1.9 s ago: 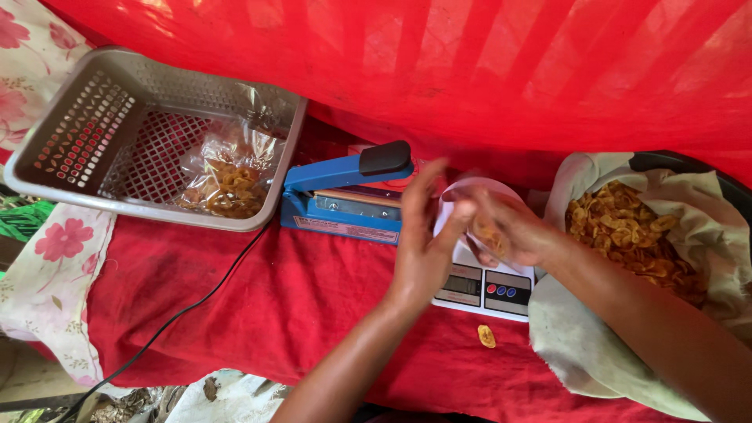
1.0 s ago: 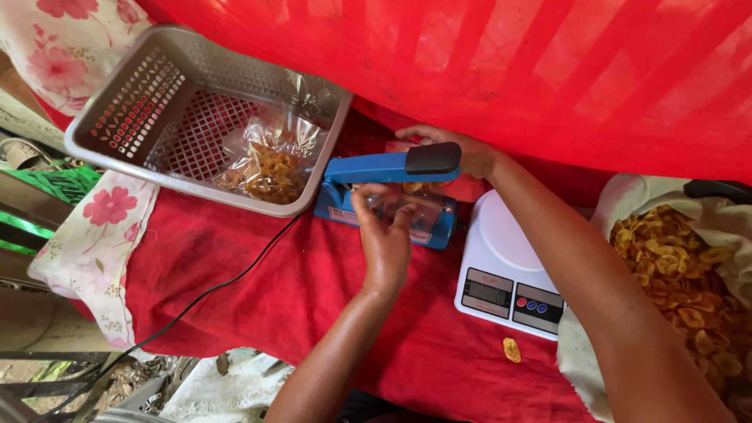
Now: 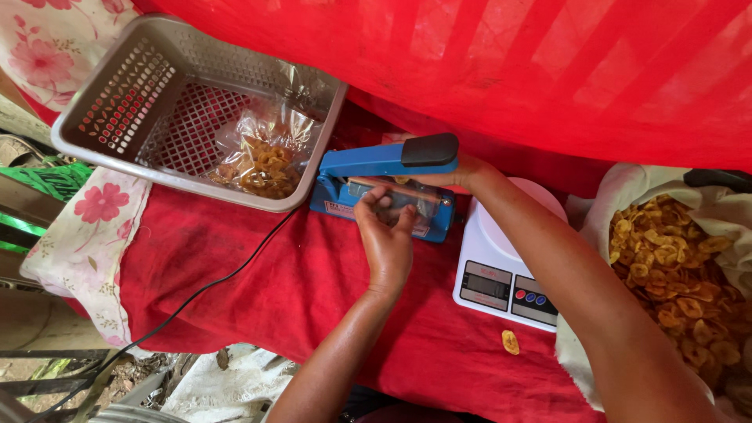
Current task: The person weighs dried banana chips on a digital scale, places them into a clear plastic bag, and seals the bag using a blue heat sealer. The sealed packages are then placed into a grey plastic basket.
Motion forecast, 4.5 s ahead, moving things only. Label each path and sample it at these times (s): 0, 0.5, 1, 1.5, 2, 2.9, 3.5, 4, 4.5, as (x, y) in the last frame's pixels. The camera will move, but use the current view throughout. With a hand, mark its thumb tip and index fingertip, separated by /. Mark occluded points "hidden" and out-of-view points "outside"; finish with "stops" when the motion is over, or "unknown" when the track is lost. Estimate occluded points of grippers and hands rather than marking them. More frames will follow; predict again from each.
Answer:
right hand: (392, 169)/(381, 153) (384, 176)/(376, 148) (390, 173)/(378, 146) (405, 137)/(383, 115) (406, 179)/(385, 161) (409, 183)/(389, 166) stops

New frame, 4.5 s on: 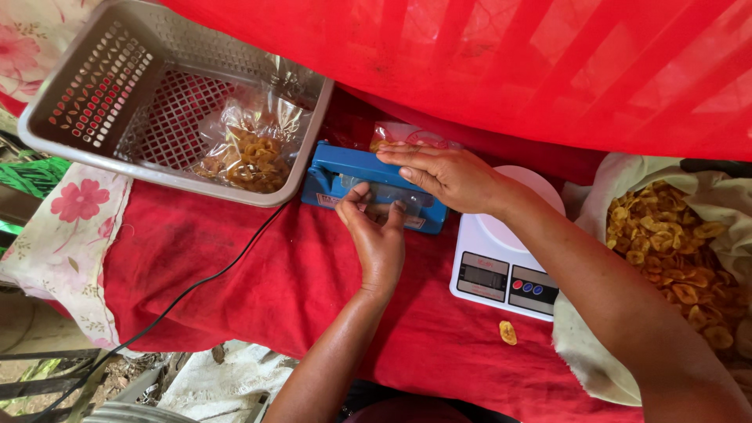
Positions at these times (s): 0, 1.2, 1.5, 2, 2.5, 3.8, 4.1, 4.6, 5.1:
clear plastic bag of banana chips: (395, 189) (395, 191) (396, 190) (395, 190) (394, 191) (394, 131) (411, 124) (539, 97) (521, 117)
left hand: (399, 204)/(367, 186) (399, 204)/(369, 187) (399, 204)/(369, 186) (399, 205)/(368, 186) (396, 205)/(366, 187) (397, 204)/(365, 187) (401, 204)/(370, 181) (515, 181)/(471, 131) (527, 148)/(517, 129)
right hand: (405, 175)/(381, 157) (404, 175)/(383, 157) (405, 175)/(382, 157) (404, 175)/(382, 157) (403, 174)/(379, 157) (414, 133)/(404, 116) (445, 135)/(437, 115) (532, 136)/(541, 92) (540, 138)/(550, 117)

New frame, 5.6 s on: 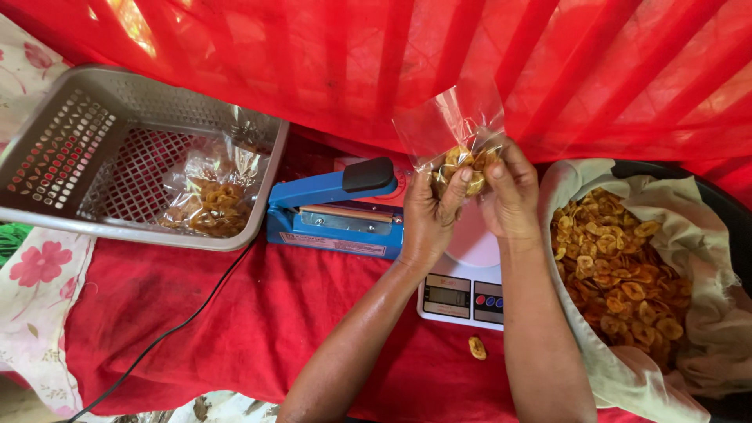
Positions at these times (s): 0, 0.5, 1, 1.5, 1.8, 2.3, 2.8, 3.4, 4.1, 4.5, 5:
clear plastic bag of banana chips: (458, 146) (462, 151) (470, 162) (473, 161) (460, 152) (450, 164) (440, 172) (397, 202) (363, 205) stops
left hand: (467, 173)/(460, 159) (469, 178)/(460, 161) (470, 184)/(461, 165) (471, 183)/(461, 164) (459, 176)/(453, 159) (455, 172)/(454, 165) (439, 176)/(440, 170) (384, 237)/(386, 225) (363, 238)/(367, 231) stops
right hand: (491, 165)/(490, 141) (492, 159)/(494, 139) (488, 156)/(489, 146) (526, 134)/(521, 139) (529, 145)/(500, 151) (495, 164)/(479, 155) (469, 170)/(465, 163) (390, 168)/(383, 152) (350, 184)/(341, 160) (365, 167)/(354, 149) (363, 146)/(347, 135)

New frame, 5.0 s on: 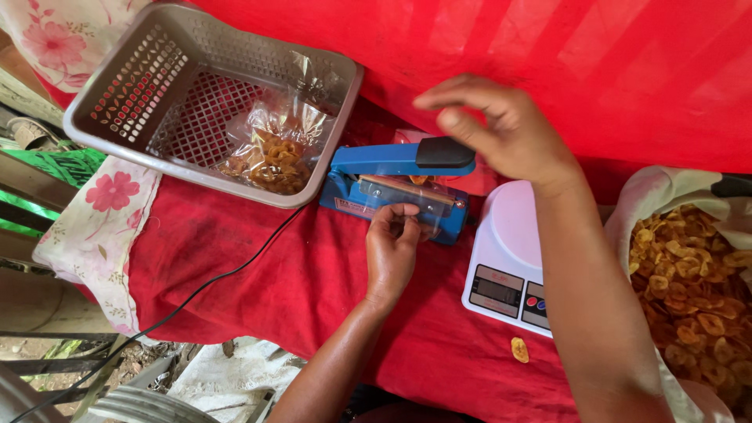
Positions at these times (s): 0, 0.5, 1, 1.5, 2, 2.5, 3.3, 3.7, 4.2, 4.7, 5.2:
clear plastic bag of banana chips: (421, 182) (419, 185) (415, 187) (414, 188) (410, 154) stops
right hand: (443, 118)/(426, 104) (408, 159)/(388, 136) (418, 170)/(398, 151) (416, 171)/(399, 153) (421, 175)/(405, 161) (426, 178)/(408, 163) stops

